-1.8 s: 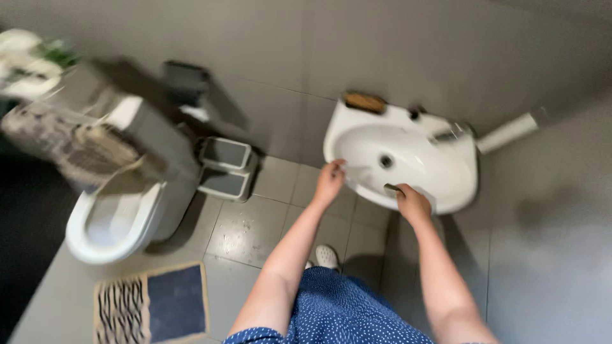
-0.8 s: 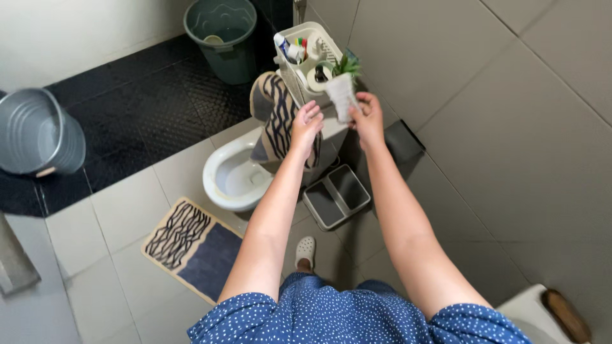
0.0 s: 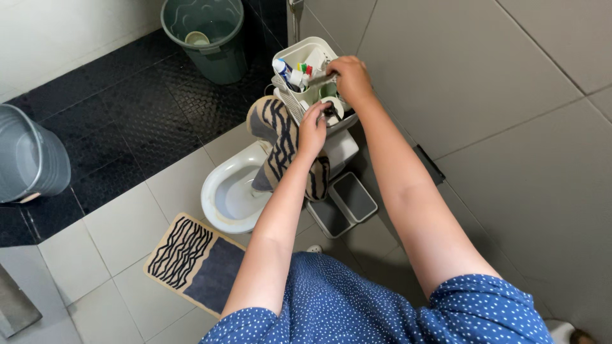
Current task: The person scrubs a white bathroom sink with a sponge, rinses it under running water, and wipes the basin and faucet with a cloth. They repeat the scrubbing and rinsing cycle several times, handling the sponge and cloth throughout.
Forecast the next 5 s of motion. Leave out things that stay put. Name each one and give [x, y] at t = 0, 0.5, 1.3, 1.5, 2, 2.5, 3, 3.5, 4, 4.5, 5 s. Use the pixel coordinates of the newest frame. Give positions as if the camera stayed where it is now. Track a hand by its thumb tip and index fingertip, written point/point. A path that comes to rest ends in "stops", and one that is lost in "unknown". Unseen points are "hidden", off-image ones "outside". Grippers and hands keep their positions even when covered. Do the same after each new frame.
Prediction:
wooden scrub brush: [585, 338] [585, 338] [585, 338] [585, 338] [585, 338] [556, 300] [572, 336] [543, 327] [554, 313] [550, 309] [493, 321]
left hand: [323, 117]/[328, 104] [314, 114]/[316, 101] [372, 109]/[377, 87] [459, 156]/[478, 138] [491, 273]/[508, 257] [460, 277]/[466, 275] [463, 281]/[469, 281] [465, 281]/[470, 275] [468, 286]/[465, 272] [467, 290]/[463, 276] [462, 274]/[456, 270]
right hand: [342, 73]/[330, 70] [338, 84]/[329, 85] [397, 124]/[392, 102] [469, 186]/[485, 165] [530, 309]/[559, 308] [517, 285]/[549, 284] [531, 310]/[555, 305] [504, 305]/[525, 299] [516, 291]/[532, 278] [511, 290]/[528, 282] [468, 307]/[482, 298]

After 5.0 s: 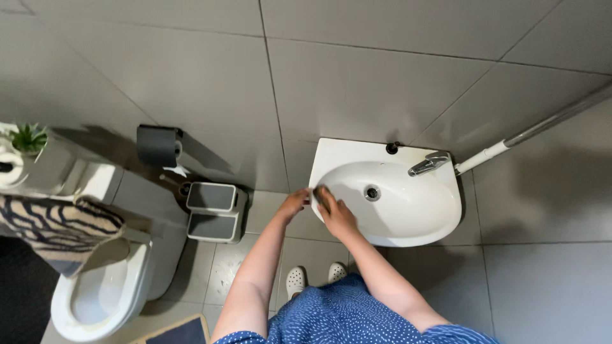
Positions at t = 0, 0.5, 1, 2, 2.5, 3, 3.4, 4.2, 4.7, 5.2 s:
wooden scrub brush: [323, 199] [346, 219] [334, 212] [429, 230] [405, 234] [439, 225] [341, 209] [389, 220] [397, 219] [429, 214]
left hand: [310, 188]/[313, 189] [317, 194]/[318, 191] [320, 194]/[315, 195] [352, 210]/[355, 199] [351, 209]/[356, 199] [339, 204]/[346, 196] [320, 195]/[322, 175] [328, 195]/[327, 173] stops
right hand: [322, 205]/[328, 188] [334, 216]/[339, 207] [343, 218]/[350, 211] [391, 228]/[394, 223] [396, 230]/[393, 221] [408, 221]/[409, 213] [329, 212]/[331, 203] [379, 227]/[386, 211] [385, 221]/[383, 216] [408, 220]/[407, 210]

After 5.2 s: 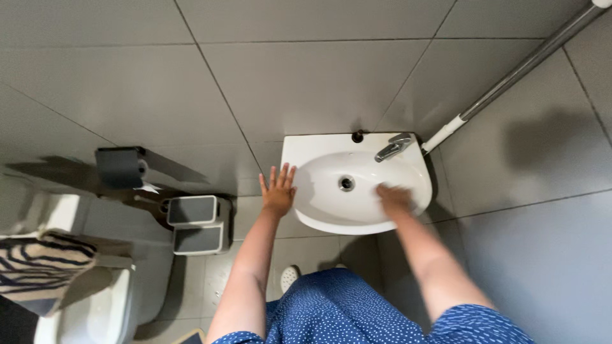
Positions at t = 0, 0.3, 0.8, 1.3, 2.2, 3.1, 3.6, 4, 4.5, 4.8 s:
wooden scrub brush: [388, 193] [354, 187] [345, 186] [338, 187] [311, 176] [333, 167] [342, 165] stops
right hand: [377, 201]/[376, 192] [344, 198]/[343, 183] [344, 198]/[343, 182] [338, 192]/[339, 174] [304, 172]/[317, 170] [337, 153]/[351, 160] [344, 156]/[355, 160] [346, 157]/[354, 163] [348, 156]/[356, 163] [351, 153]/[358, 160]

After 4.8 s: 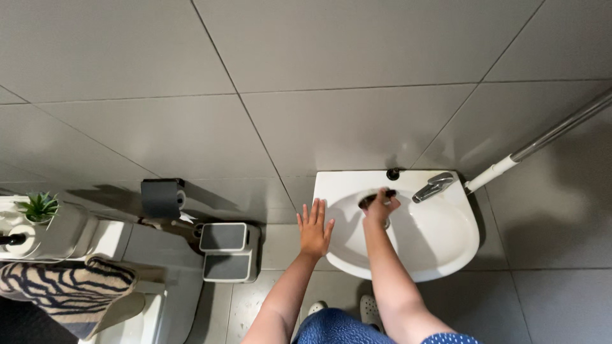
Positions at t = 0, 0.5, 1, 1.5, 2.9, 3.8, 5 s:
wooden scrub brush: [376, 199] [351, 198] [402, 211] [371, 256] [459, 190] [448, 187] [437, 201]
left hand: [332, 222]/[321, 201] [331, 218]/[321, 198] [329, 222]/[319, 202] [333, 220]/[323, 201] [423, 187]/[418, 185] [423, 183]/[421, 186] [428, 183]/[433, 181]
right hand: [386, 190]/[393, 197] [343, 206]/[351, 193] [406, 219]/[390, 211] [375, 268]/[365, 252] [457, 197]/[463, 181] [453, 184]/[451, 180] [429, 206]/[445, 190]

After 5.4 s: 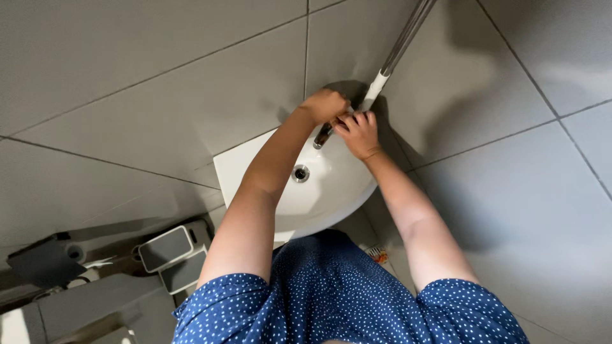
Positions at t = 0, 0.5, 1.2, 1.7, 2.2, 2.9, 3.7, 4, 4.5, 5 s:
wooden scrub brush: [342, 122] [331, 113] [334, 114] [337, 116] [336, 133] [353, 123] [300, 159] [293, 150] [315, 151] [354, 141]
black sink plug: [302, 133] [302, 133] [302, 133] [302, 133] [302, 133] [302, 133] [252, 163] [239, 175] [232, 175] [225, 174]
left hand: [337, 119]/[339, 110] [330, 85]/[340, 104] [314, 83]/[337, 101] [311, 86]/[335, 100] [319, 130]/[319, 121] [322, 142]/[320, 134] [257, 158]/[251, 158] [249, 175]/[237, 167] [264, 179]/[256, 164] [322, 162]/[319, 146]
right hand: [342, 127]/[335, 122] [335, 115]/[335, 116] [341, 120]/[337, 117] [343, 128]/[341, 118] [335, 141]/[348, 123] [350, 130]/[353, 108] [300, 170]/[301, 146] [286, 162]/[285, 143] [312, 164]/[314, 144] [347, 151]/[354, 132]

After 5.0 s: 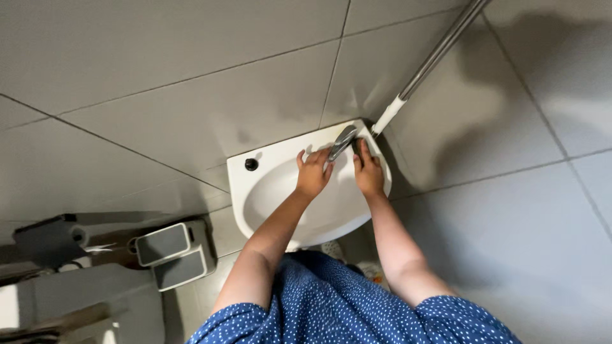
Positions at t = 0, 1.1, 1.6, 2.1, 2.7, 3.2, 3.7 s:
wooden scrub brush: [361, 148] [284, 111] [273, 106] [255, 115] [281, 87] [381, 53] [346, 98]
left hand: [331, 164]/[330, 149] [228, 162]/[226, 148] [195, 167]/[194, 156] [184, 167]/[183, 156] [241, 155]/[242, 146] [286, 130]/[289, 123] [305, 125]/[307, 117]
right hand: [353, 157]/[362, 140] [277, 113]/[310, 102] [259, 114]/[289, 105] [233, 123]/[265, 111] [268, 102]/[303, 83] [369, 62]/[386, 65] [356, 82]/[362, 91]

